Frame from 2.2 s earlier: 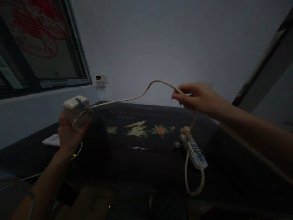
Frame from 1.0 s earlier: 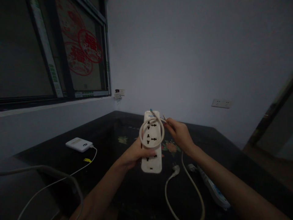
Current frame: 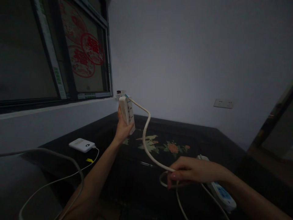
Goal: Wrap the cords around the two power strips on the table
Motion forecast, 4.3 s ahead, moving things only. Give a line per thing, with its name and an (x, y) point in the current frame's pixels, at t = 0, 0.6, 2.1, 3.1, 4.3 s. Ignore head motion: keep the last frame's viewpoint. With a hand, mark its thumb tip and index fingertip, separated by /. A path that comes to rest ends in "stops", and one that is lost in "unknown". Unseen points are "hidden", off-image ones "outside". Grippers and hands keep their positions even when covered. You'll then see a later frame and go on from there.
white Philips power strip with cord: (127, 115) (133, 119) (137, 113) (150, 172) (160, 181)
left hand: (136, 122)/(120, 104) (141, 126)/(125, 109) (133, 123)/(131, 107) (153, 170)/(150, 157) (186, 173)/(190, 174)
right hand: (170, 176)/(169, 190) (168, 152)/(170, 158) (200, 141)/(197, 140) (183, 140)/(179, 141) (179, 145)/(175, 144)

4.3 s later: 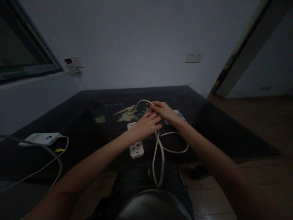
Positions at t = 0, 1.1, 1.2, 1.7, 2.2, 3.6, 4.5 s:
white Philips power strip with cord: (136, 142) (136, 141) (137, 140) (132, 142) (127, 146) (128, 144) (130, 142)
left hand: (158, 127)/(161, 127) (143, 103)/(144, 102) (139, 99)/(141, 98) (124, 87)/(127, 87) (128, 79)/(131, 81) (117, 86)/(119, 91) (123, 141)/(122, 142)
right hand: (150, 106)/(146, 107) (164, 150)/(160, 150) (166, 162)/(163, 162) (282, 115)/(292, 111) (189, 89)/(182, 92) (284, 45)/(264, 46) unknown

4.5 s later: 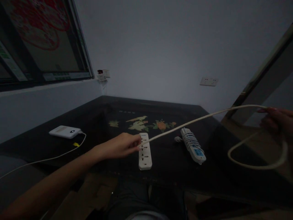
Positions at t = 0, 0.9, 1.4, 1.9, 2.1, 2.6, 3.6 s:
left hand: (139, 148)/(137, 149) (145, 157)/(146, 152) (149, 144)/(150, 139) (141, 136)/(139, 134) (128, 137)/(126, 140) (124, 152)/(126, 150) (151, 154)/(144, 141)

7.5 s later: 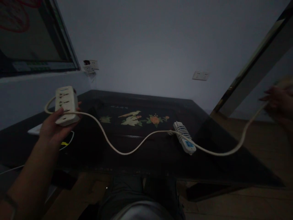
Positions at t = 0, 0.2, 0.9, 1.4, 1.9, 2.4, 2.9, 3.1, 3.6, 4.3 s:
white Philips power strip with cord: (66, 106) (84, 103) (129, 125) (147, 138) (144, 143) (143, 143) (145, 144) (145, 145) (147, 151) (146, 155)
left hand: (65, 111)/(69, 103) (80, 110)/(84, 99) (119, 140)/(126, 113) (150, 157)/(140, 129) (146, 161)/(138, 134) (145, 155)/(137, 134) (146, 155)/(138, 136) (147, 157)/(139, 136) (145, 167)/(141, 139) (142, 170)/(144, 142)

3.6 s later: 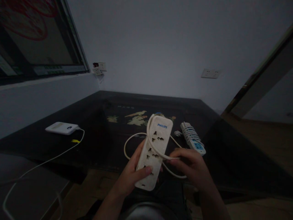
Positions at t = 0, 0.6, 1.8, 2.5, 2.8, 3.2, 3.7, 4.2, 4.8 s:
white Philips power strip with cord: (154, 152) (153, 156) (157, 171) (148, 159) (145, 151) (136, 140) (130, 132) (136, 139) (135, 141)
left hand: (152, 168)/(148, 139) (149, 171)/(150, 142) (135, 177)/(159, 163) (141, 169)/(153, 153) (139, 160)/(145, 142) (134, 149)/(134, 133) (130, 141)/(126, 127) (135, 146)/(135, 133) (133, 147)/(135, 136)
right hand: (168, 159)/(167, 164) (174, 153)/(176, 157) unknown

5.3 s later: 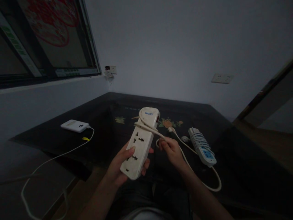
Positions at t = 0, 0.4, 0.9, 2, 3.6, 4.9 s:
white Philips power strip with cord: (141, 143) (133, 141) (141, 172) (145, 142) (172, 179) (155, 152)
left hand: (136, 148)/(145, 138) (122, 150)/(133, 158) (111, 188)/(140, 165) (142, 150)/(143, 142) (145, 184)/(163, 177) (151, 160)/(154, 150)
right hand: (161, 141)/(161, 151) (163, 147)/(160, 157) (152, 153)/(156, 151) (162, 121)/(163, 129) (164, 164)/(168, 161) (168, 144)/(167, 151)

